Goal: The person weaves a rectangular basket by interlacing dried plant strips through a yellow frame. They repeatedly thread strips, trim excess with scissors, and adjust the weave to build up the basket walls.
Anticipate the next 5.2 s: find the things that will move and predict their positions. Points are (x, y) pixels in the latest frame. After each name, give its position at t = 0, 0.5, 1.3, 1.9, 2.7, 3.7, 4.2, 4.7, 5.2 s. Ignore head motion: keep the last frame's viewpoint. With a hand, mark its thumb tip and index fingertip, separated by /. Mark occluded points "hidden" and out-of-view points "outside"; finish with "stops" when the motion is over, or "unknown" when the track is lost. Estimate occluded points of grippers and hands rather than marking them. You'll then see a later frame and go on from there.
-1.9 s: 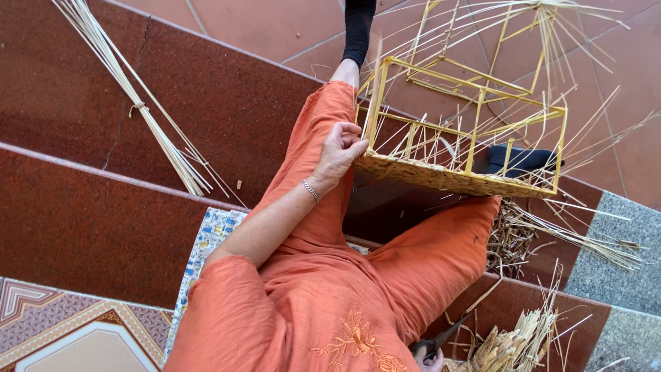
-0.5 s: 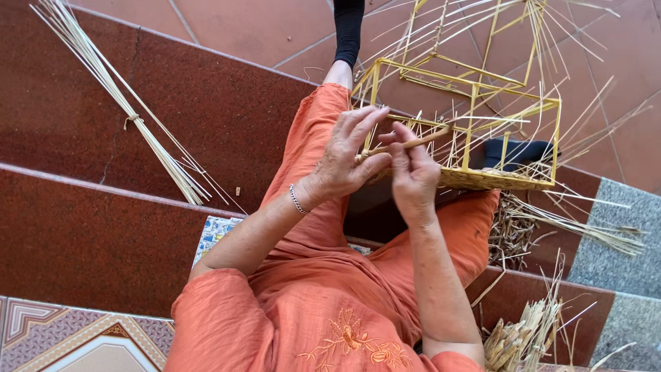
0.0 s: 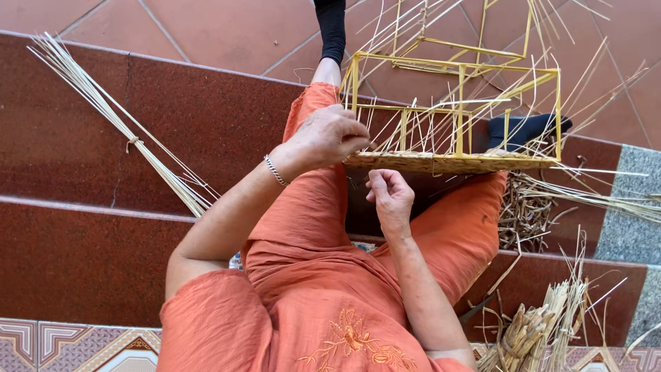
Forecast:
dried tan plant strip: hidden hidden hidden hidden (356, 199) (388, 178) (410, 189) (399, 202) (383, 210)
black-handled scissors: (473, 311) (473, 311) (473, 311) (473, 311) (473, 311) (473, 311) (473, 311) (487, 327) (482, 328)
left hand: (367, 143)/(365, 139) (367, 149)/(366, 149) (364, 156)/(367, 160) (361, 160)/(364, 157) (348, 156)/(350, 144) (352, 156)/(357, 154) (352, 169)/(355, 171) (367, 168)/(371, 167) (359, 170)/(364, 169)
right hand: (373, 172)/(371, 175) (370, 167)/(375, 177) (367, 165)/(376, 174) (363, 166)/(365, 171) (351, 251)/(357, 258) (404, 190)/(406, 188) (480, 252)/(480, 246) (433, 333)/(442, 336) (431, 347)/(448, 345)

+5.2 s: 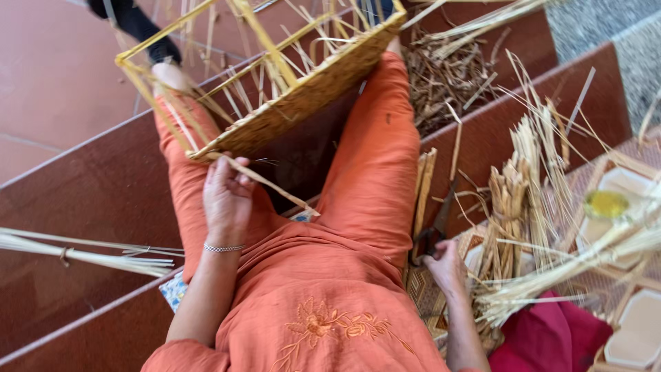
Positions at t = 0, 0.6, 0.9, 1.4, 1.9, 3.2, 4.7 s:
dried tan plant strip: (266, 183) (248, 190) (235, 203) (231, 215) (236, 213) (224, 183) (227, 176)
black-handled scissors: (437, 227) (325, 266) outside outside outside outside (48, 255)
left hand: (220, 160)/(226, 155) (206, 161)/(215, 158) (202, 171)/(214, 170) (201, 181)/(213, 182) (212, 183)/(218, 182) (217, 180)/(216, 170) (223, 171)/(228, 171)
right hand: (425, 258)/(441, 247) (431, 252)/(413, 213) (333, 195)/(315, 174) (265, 160)/(272, 171) (277, 163)/(275, 163) (325, 142)/(307, 139) (318, 134)/(302, 137)

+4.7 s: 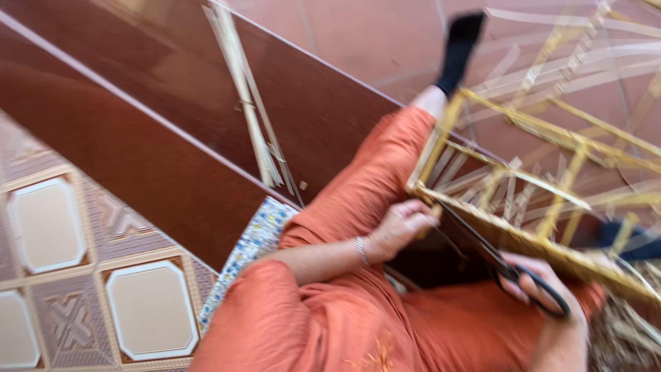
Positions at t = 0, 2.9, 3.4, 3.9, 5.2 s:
dried tan plant strip: (429, 222) hidden hidden hidden (530, 343)
black-handled scissors: (506, 269) hidden hidden hidden outside
left hand: (434, 219)/(435, 223) (504, 32)/(506, 19) (509, 26)/(509, 20) (495, 147)/(502, 139) (512, 252)/(526, 255)

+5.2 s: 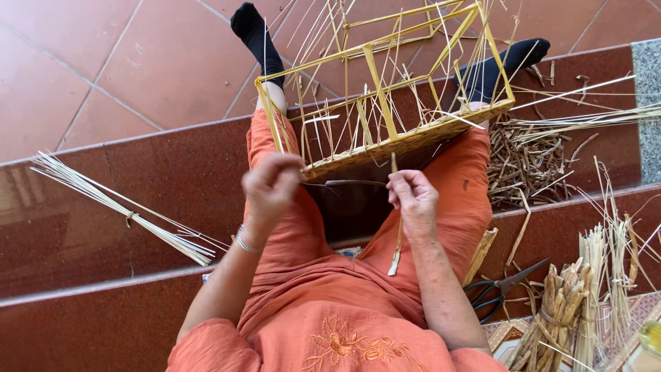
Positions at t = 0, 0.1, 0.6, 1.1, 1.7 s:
dried tan plant strip: (399, 215) (398, 216) (373, 197) (369, 179) hidden
left hand: (294, 167)/(300, 162) (265, 130)/(265, 125) (348, 155)/(362, 154) (351, 155)/(361, 154) (352, 155)/(354, 153)
right hand: (396, 176)/(394, 177) (388, 176)/(386, 176) (368, 168)/(367, 171) (363, 163)/(361, 168) (359, 168)/(357, 169)

